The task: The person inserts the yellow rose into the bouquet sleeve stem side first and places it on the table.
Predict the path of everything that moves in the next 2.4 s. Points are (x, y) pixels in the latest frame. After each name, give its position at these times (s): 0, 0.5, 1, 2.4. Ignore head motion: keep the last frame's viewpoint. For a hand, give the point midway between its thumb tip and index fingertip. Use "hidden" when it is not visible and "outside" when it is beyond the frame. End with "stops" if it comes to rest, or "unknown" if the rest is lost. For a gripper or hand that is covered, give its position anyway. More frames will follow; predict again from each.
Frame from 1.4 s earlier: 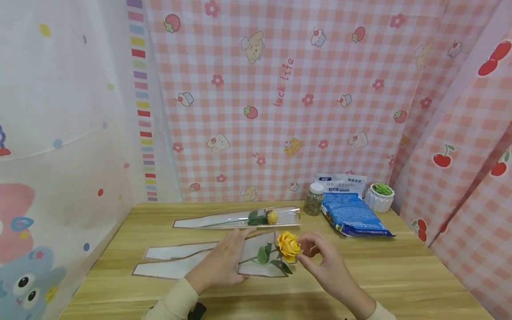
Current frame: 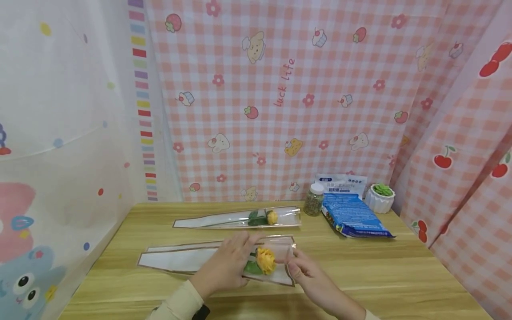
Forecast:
yellow rose with stem: (258, 262) (258, 268) (261, 276) (272, 285)
clear bouquet sleeve: (204, 261) (205, 266) (219, 280) (236, 287)
wrapped yellow rose: (210, 245) (210, 245) (210, 245) (227, 247)
left hand: (257, 253) (262, 259) (251, 265) (234, 283)
right hand: (278, 256) (272, 263) (284, 268) (292, 249)

